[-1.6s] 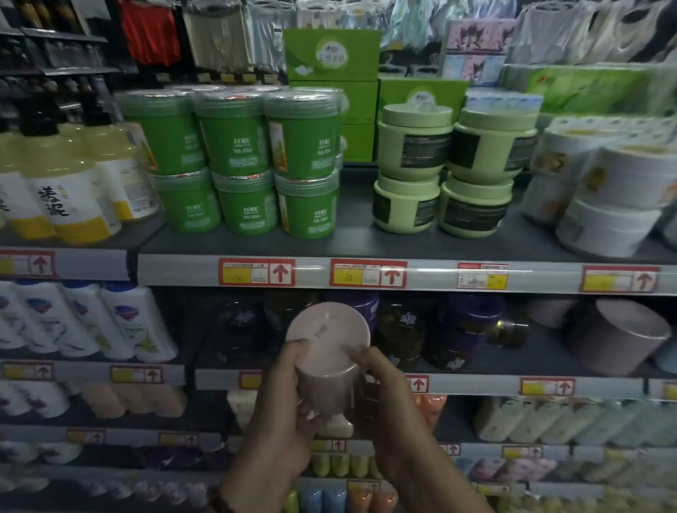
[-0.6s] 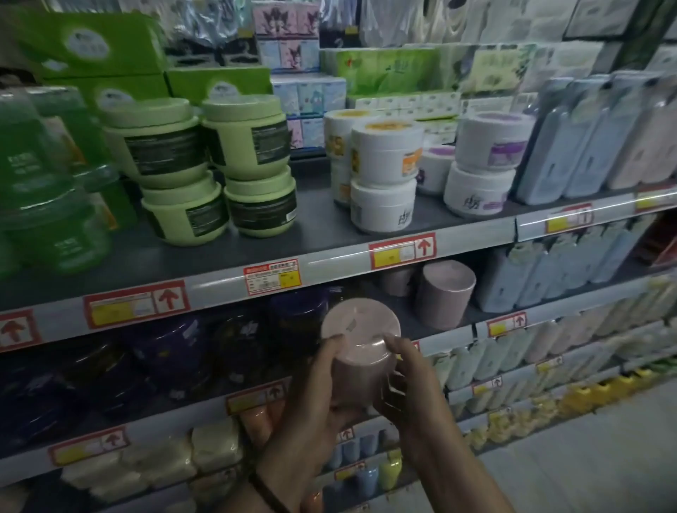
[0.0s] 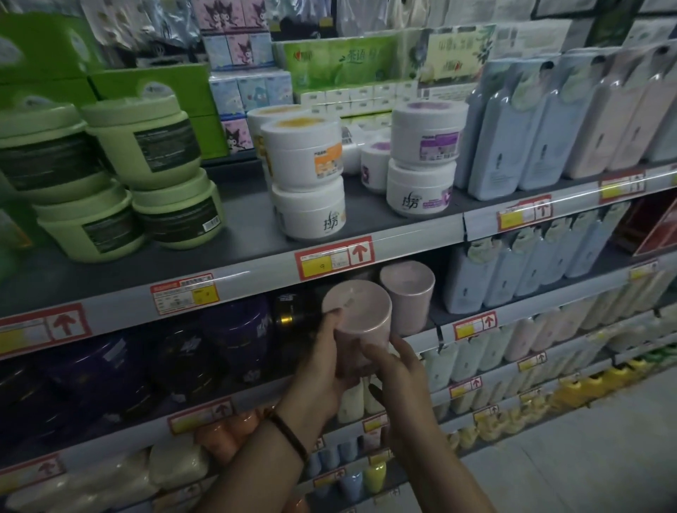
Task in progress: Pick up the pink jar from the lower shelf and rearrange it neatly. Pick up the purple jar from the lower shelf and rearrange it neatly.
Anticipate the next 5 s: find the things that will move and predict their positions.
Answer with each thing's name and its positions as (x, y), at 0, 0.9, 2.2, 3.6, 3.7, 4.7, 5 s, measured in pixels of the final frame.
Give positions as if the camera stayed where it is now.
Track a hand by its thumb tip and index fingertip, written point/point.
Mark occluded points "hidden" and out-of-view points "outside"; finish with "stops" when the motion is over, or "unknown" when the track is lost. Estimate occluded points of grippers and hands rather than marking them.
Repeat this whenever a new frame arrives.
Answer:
pink jar: (358, 320) (359, 307) (357, 305) (360, 310) stops
purple jar: (239, 328) (239, 328) (239, 328) (234, 324) (230, 324) (181, 361) (101, 397)
left hand: (343, 311)/(351, 324) (350, 297)/(351, 315) (344, 294)/(349, 310) (211, 340)/(190, 323) (195, 335)/(182, 319) (130, 386)/(145, 354) (90, 444)/(55, 397)
right hand: (362, 349)/(369, 333) (361, 342)/(372, 299) (354, 344)/(367, 307) (243, 326)/(255, 309) (238, 320)/(248, 311) (203, 363)/(209, 343) (132, 400)/(138, 376)

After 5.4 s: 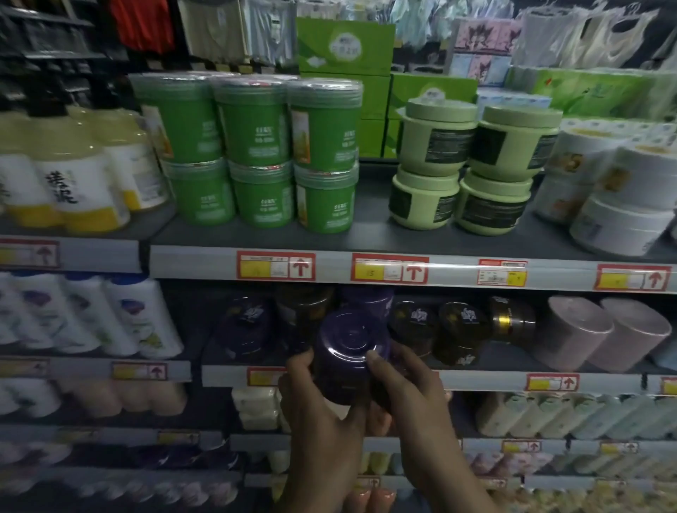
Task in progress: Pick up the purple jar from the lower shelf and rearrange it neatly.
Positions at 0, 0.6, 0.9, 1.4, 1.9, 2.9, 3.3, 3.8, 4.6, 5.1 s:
purple jar: (351, 352) (229, 344) (220, 320) (229, 310) (235, 309) stops
left hand: (376, 393)/(330, 349) (252, 387)/(210, 342) (233, 359)/(198, 313) (237, 339)/(206, 299) (246, 334)/(218, 290) (259, 345)/(222, 297) (278, 359)/(241, 326) (272, 306)/(272, 288) (275, 306)/(270, 291) (292, 315)/(274, 317)
right hand: (369, 358)/(370, 342) (225, 389)/(239, 333) (214, 365)/(225, 313) (217, 348)/(229, 297) (211, 350)/(229, 304) (237, 362)/(251, 338) (283, 338)/(305, 327) (296, 328)/(317, 293) (291, 329)/(325, 293) (308, 331)/(317, 318)

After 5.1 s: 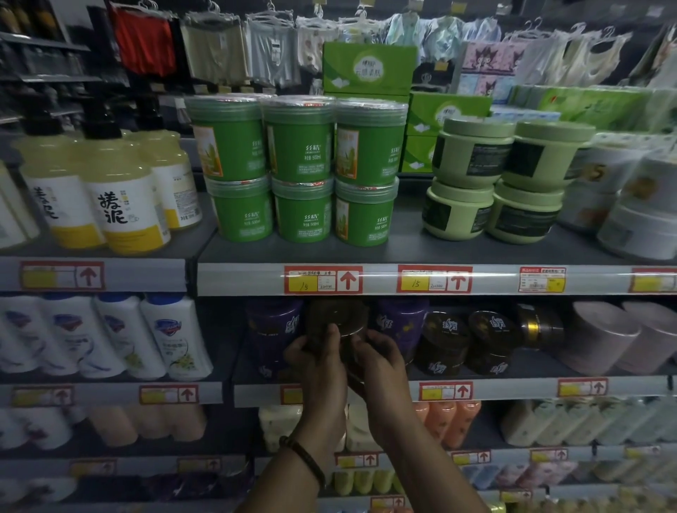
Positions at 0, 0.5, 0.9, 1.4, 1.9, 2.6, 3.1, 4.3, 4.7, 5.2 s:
brown jar: (336, 326) (346, 331) (366, 339) (438, 345) (474, 337) (466, 325) (456, 325) stops
left hand: (334, 329)/(313, 333) (341, 340)/(319, 339) (366, 352)/(340, 350) (439, 365)/(412, 353) (510, 372)/(463, 341) (508, 360)/(456, 329) (485, 358)/(463, 336) (493, 357)/(446, 324) (439, 364)/(420, 335) (440, 328)/(372, 293)
right hand: (352, 345)/(357, 331) (359, 343)/(355, 346) (389, 363)/(384, 353) (465, 371)/(452, 368) (501, 355)/(487, 354) (490, 336)/(479, 334) (483, 343)/(478, 334) (472, 349)/(463, 336) (448, 355)/(447, 341) (432, 333)/(418, 320)

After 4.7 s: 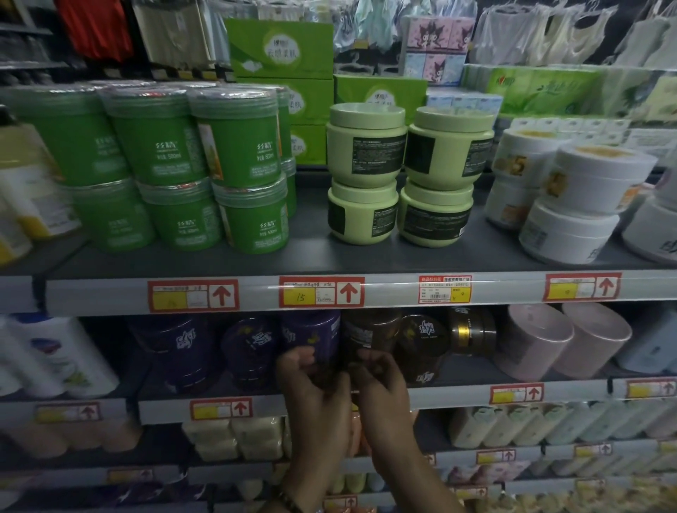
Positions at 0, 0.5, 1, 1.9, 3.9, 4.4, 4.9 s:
purple jar: (310, 334) (309, 332) (308, 331) (268, 336) (246, 338) stops
left hand: (339, 381)/(318, 350) (343, 341)/(274, 303) (335, 342)/(276, 308) (295, 347)/(236, 321) (252, 364)/(229, 337) (278, 383)/(238, 360) (388, 384)/(379, 367)
right hand: (353, 370)/(353, 355) (330, 348)/(320, 332) (330, 356)/(319, 345) (267, 382)/(275, 339) (238, 389)/(250, 341) (277, 378)/(282, 355) (385, 370)/(385, 361)

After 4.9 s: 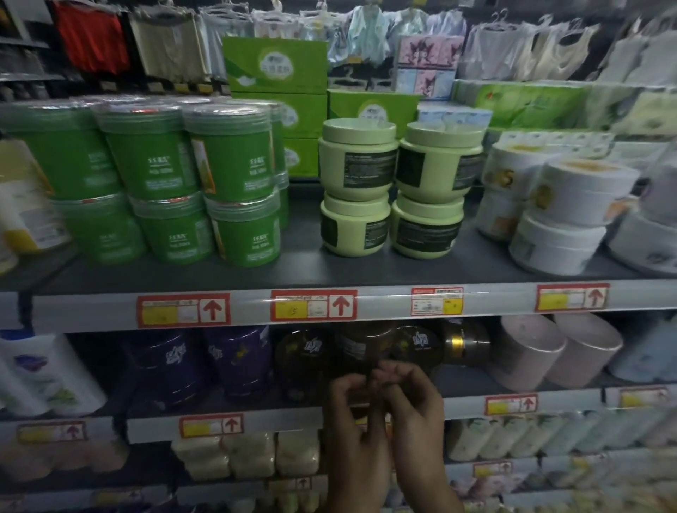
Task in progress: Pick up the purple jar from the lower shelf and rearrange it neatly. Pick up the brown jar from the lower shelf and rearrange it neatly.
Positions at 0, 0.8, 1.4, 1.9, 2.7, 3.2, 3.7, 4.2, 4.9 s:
brown jar with gold label: (464, 342) (475, 340) (478, 343) (484, 356) (488, 364) (496, 379) (462, 393) (367, 388) (293, 358)
left hand: (382, 397)/(372, 380) (484, 347)/(472, 323) (494, 349)/(480, 323) (508, 378)/(467, 343) (504, 383)/(469, 353) (522, 405)/(472, 365) (478, 441)/(445, 390) (392, 447)/(347, 378) (287, 391)/(260, 343)
right hand: (379, 384)/(379, 374) (487, 364)/(489, 345) (489, 369)/(490, 355) (500, 389)/(495, 367) (504, 391)/(496, 362) (496, 404)/(515, 377) (455, 431)/(485, 400) (362, 435)/(389, 394) (299, 397)/(316, 352)

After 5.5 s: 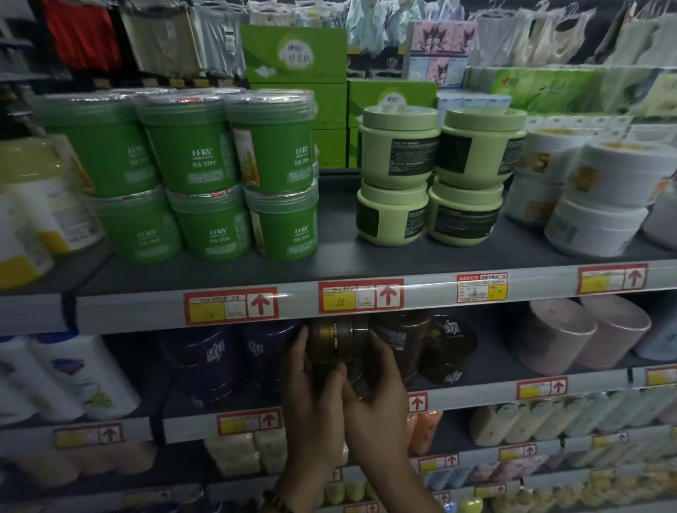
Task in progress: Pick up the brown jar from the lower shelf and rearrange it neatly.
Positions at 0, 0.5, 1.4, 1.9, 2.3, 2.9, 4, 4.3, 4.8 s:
purple jar: (199, 352) (199, 352) (199, 352) (199, 352) (199, 352) (197, 353) (201, 343) (197, 343) (183, 353)
left hand: (336, 368)/(307, 325) (334, 375)/(306, 328) (309, 397)/(288, 357) (256, 405)/(231, 368) (197, 397)/(171, 361) (163, 357)/(144, 327) (205, 355)/(165, 314) (203, 360)/(161, 320) (159, 350)/(154, 323)
right hand: (339, 370)/(363, 331) (341, 377)/(365, 337) (331, 397)/(346, 362) (291, 400)/(298, 365) (240, 399)/(250, 361) (188, 381)/(217, 334) (199, 401)/(211, 356) (193, 406)/(210, 363) (165, 414)/(210, 363)

